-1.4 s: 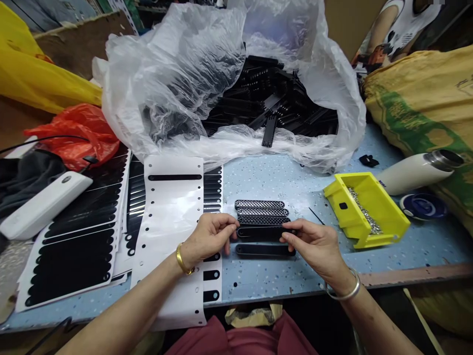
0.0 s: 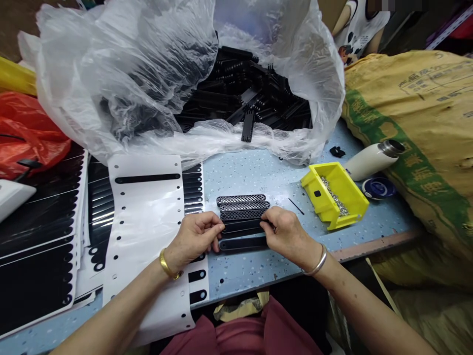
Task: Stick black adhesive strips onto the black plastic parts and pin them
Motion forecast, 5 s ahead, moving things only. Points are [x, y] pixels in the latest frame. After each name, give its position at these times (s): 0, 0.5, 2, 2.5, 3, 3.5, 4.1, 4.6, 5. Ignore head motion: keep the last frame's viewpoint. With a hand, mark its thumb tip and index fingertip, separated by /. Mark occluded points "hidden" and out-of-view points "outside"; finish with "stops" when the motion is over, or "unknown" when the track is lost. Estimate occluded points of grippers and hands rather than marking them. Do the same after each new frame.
black adhesive strip: [148, 178] [148, 178] [148, 178] [148, 178] [148, 178] [148, 178] [148, 186] [138, 235] [180, 216]
white backing sheet: [146, 237] [146, 237] [146, 237] [146, 237] [146, 237] [146, 237] [141, 263] [163, 312] [162, 281]
left hand: [226, 227]/[223, 232] [227, 226]/[222, 232] [226, 229]/[222, 232] [227, 227]/[223, 232] [226, 226]/[222, 232] [226, 227]/[221, 232] [110, 178]/[96, 176] [96, 243]/[97, 257] [113, 221]/[112, 223]
right hand: [266, 221]/[261, 225] [266, 223]/[262, 224] [265, 223]/[265, 224] [264, 224]/[265, 225] [263, 226]/[265, 223] [277, 219]/[286, 220] [199, 271]/[202, 275] [79, 261]/[115, 255] [190, 236]/[190, 231]

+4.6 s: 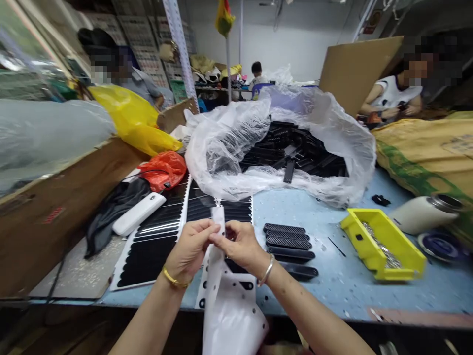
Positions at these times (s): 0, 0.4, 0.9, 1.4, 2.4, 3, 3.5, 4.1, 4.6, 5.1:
black adhesive strip: [224, 233] [247, 226] [321, 241] [292, 242] [287, 243] stops
white backing sheet: [229, 296] [229, 275] [202, 258] [232, 247] stops
left hand: [222, 226]/[217, 235] [214, 221]/[209, 223] [211, 193]/[206, 187] [268, 239]/[271, 237] [272, 242]/[274, 239] [272, 233]/[272, 239] stops
right hand: [209, 235]/[217, 240] [263, 235]/[258, 235] [342, 248]/[340, 242] [328, 245]/[323, 237] [306, 241]/[305, 235] [305, 240]/[303, 236] [305, 240]/[303, 236] [305, 238]/[304, 234] [307, 241]/[304, 241] [307, 241]/[304, 240]

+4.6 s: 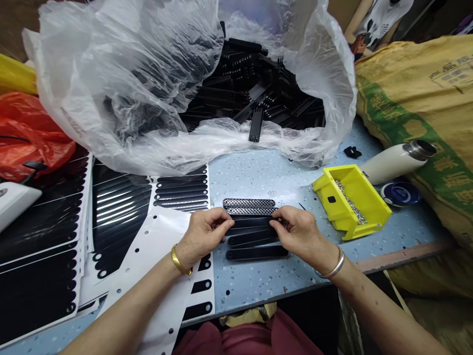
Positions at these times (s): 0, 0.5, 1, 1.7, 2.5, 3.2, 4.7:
white backing sheet: [146, 273] [146, 273] [146, 273] [146, 273] [146, 273] [146, 273] [102, 344]
left hand: [233, 222]/[232, 227] [233, 222]/[232, 226] [234, 220]/[231, 226] [234, 221]/[232, 227] [233, 220]/[231, 227] [233, 219]/[230, 227] [99, 220]/[114, 214]
right hand: [276, 220]/[272, 221] [276, 220]/[272, 220] [276, 222]/[275, 224] [275, 223]/[275, 225] [275, 223]/[273, 223] [274, 222]/[274, 219] outside/[131, 315]

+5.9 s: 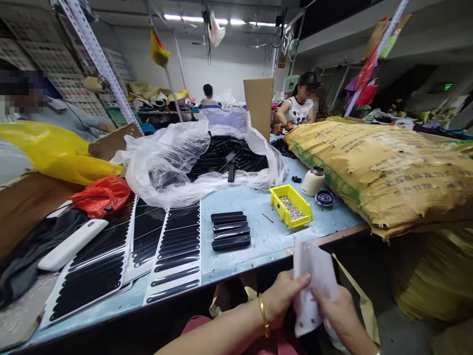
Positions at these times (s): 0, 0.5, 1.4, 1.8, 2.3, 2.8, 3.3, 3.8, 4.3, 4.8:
sheet of black adhesive strips: [177, 247] [177, 247] [177, 247] [192, 246] [183, 248] [181, 248] [181, 245] stops
black adhesive strip: [173, 291] [173, 291] [173, 291] [173, 291] [173, 291] [175, 299] [173, 294] [245, 226] [237, 209] [239, 206]
left hand: [311, 279]/[317, 278] [185, 310]/[188, 312] [145, 308]/[155, 318] [141, 287]/[144, 277] [143, 301]/[149, 295] [148, 301]/[148, 312] [162, 293]/[165, 306] [149, 295]/[148, 295] [220, 227]/[222, 227] [214, 224]/[215, 220]

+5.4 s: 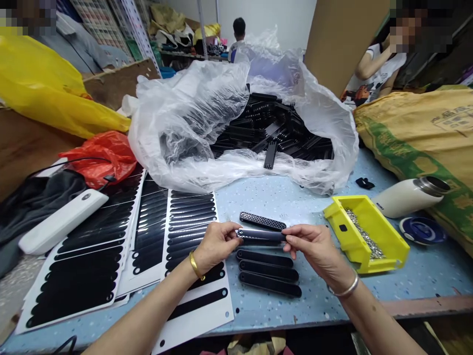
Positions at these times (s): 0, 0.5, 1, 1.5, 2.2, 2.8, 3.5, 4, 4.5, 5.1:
left hand: [241, 239]/[245, 233] [242, 239]/[245, 232] [242, 238]/[244, 232] [243, 241]/[244, 233] [241, 230]/[243, 232] [243, 228]/[243, 233] [244, 232]/[243, 233] stops
right hand: [287, 236]/[283, 233] [279, 235]/[277, 233] stops

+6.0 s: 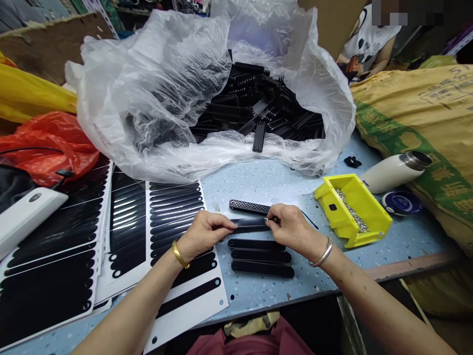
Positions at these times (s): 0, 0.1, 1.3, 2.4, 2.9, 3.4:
left hand: [233, 229]/[238, 227] [233, 229]/[237, 230] [238, 230]/[250, 227] stops
right hand: [270, 222]/[268, 222] [270, 221]/[267, 222] [271, 224]/[272, 226] [275, 222]/[272, 225] [271, 221]/[275, 208] [267, 222]/[279, 211]

